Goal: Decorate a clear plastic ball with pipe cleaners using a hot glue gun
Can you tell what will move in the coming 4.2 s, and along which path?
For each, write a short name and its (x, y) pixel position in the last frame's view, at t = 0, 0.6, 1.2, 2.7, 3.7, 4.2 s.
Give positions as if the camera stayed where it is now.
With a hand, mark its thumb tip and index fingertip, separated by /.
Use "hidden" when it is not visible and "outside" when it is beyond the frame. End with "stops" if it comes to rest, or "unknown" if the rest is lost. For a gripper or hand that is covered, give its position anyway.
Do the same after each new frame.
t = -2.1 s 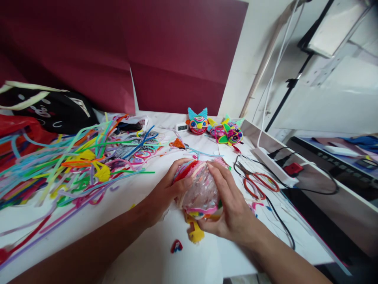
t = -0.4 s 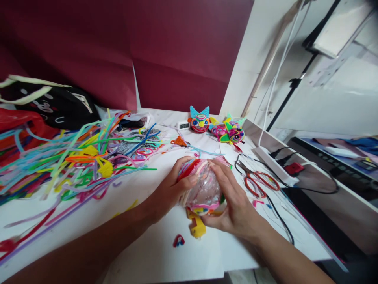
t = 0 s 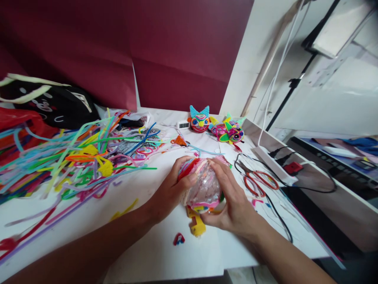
clear plastic ball decorated with pipe cleaners: (201, 185) (201, 184) (201, 184) (190, 165) (196, 170) (200, 165)
left hand: (198, 173)/(197, 161) (197, 172)/(196, 161) (198, 171)/(196, 162) (202, 190)/(179, 145) (186, 173)/(187, 150) unknown
right hand: (199, 211)/(210, 164) (198, 213)/(210, 164) (197, 215)/(209, 164) (189, 185)/(204, 140) (204, 183)/(203, 159) (213, 172)/(207, 150)

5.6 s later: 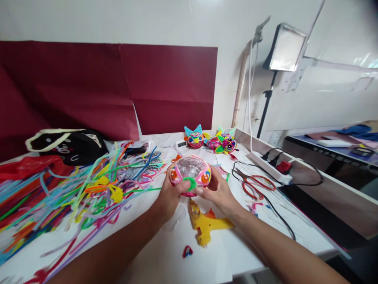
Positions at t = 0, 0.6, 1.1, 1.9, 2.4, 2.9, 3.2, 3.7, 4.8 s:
clear plastic ball decorated with pipe cleaners: (190, 175) (166, 167) (164, 167) (164, 166) (158, 165) (168, 170) (176, 176) (178, 178) (188, 189)
yellow hot glue gun: (208, 224) (208, 224) (207, 225) (215, 204) (213, 208) stops
light blue pipe cleaner: hidden (203, 166) (203, 166) (203, 166) (203, 165) (203, 161) (216, 152) (217, 128) (182, 169)
left hand: (190, 181)/(186, 162) (153, 164)/(160, 158) (152, 164)/(160, 158) (154, 164)/(159, 157) (149, 163)/(153, 156) (161, 174)/(162, 159) (176, 195)/(165, 160) (181, 197)/(167, 161) (191, 208)/(179, 169)
right hand: (196, 189)/(199, 163) (204, 199)/(200, 189) (223, 232)/(217, 223) (229, 207)/(225, 208) (221, 168)/(218, 169) (218, 161)/(220, 161) (234, 136)/(237, 138) (230, 110)/(236, 110) (205, 166)/(194, 169)

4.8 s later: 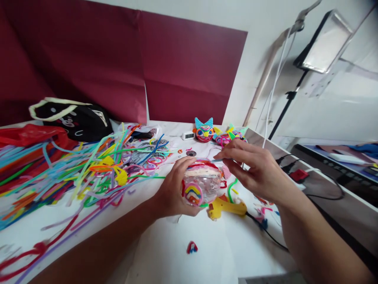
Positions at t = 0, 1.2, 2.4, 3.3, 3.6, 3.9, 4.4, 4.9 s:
light blue pipe cleaner: (208, 160) (212, 164) (210, 171) (206, 174) stops
left hand: (200, 203)/(195, 160) (200, 198)/(198, 160) (196, 197)/(198, 163) (199, 198)/(198, 161) (200, 196)/(198, 158) (199, 196)/(196, 156) stops
right hand: (229, 161)/(216, 162) (230, 168)/(223, 166) (226, 176)/(217, 174) (220, 178)/(211, 175) (218, 178)/(210, 174) (219, 176)/(211, 172) stops

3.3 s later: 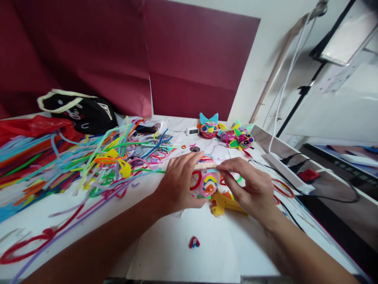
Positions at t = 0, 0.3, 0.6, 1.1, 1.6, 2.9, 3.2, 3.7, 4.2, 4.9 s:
clear plastic ball decorated with pipe cleaners: (204, 177) (202, 178) (201, 177) (202, 177) (199, 177) (184, 157) (193, 165) (202, 177) (203, 180) (203, 181)
light blue pipe cleaner: (211, 169) (211, 168) (211, 167) (212, 166) (211, 167) (220, 157) (224, 156) (214, 165) (209, 169) (208, 169)
left hand: (202, 194)/(203, 156) (204, 192)/(203, 152) (203, 191)/(201, 150) (202, 191)/(198, 149) (200, 191)/(200, 149) (165, 146)/(185, 143) (191, 165)/(180, 142) (202, 192)/(199, 152) (203, 194)/(205, 161) (203, 196)/(208, 170)
right hand: (226, 174)/(217, 171) (223, 175)/(215, 169) (224, 172)/(217, 168) (224, 172)/(218, 168) (224, 171)/(216, 168) (231, 162)/(228, 159) (234, 161)/(231, 157) (230, 168)/(222, 164) (224, 173)/(217, 169) (221, 173)/(216, 169)

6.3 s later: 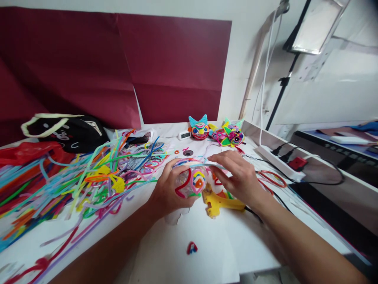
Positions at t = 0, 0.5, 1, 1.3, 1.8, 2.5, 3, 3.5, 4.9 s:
clear plastic ball decorated with pipe cleaners: (190, 179) (183, 171) (181, 172) (181, 171) (185, 175) (188, 179) stops
yellow hot glue gun: (219, 203) (217, 200) (214, 203) (234, 198) (228, 180) (229, 180) (226, 181) (224, 183) (230, 178)
light blue pipe cleaner: (204, 163) (210, 156) (208, 156) (207, 156) (207, 161) stops
left hand: (193, 193)/(190, 168) (189, 184)/(178, 158) (187, 183)/(176, 159) (187, 184)/(176, 159) (192, 190)/(184, 165) (193, 193)/(188, 169) (194, 194)/(189, 170) (192, 195)/(188, 171) (193, 193)/(186, 168)
right hand: (215, 167)/(208, 164) (230, 205)/(216, 198) (228, 208)/(219, 200) (236, 203)/(227, 193) (233, 192)/(224, 185) (234, 195)/(227, 189) (232, 195)/(227, 191) (232, 195)/(231, 193) (235, 191)/(236, 189)

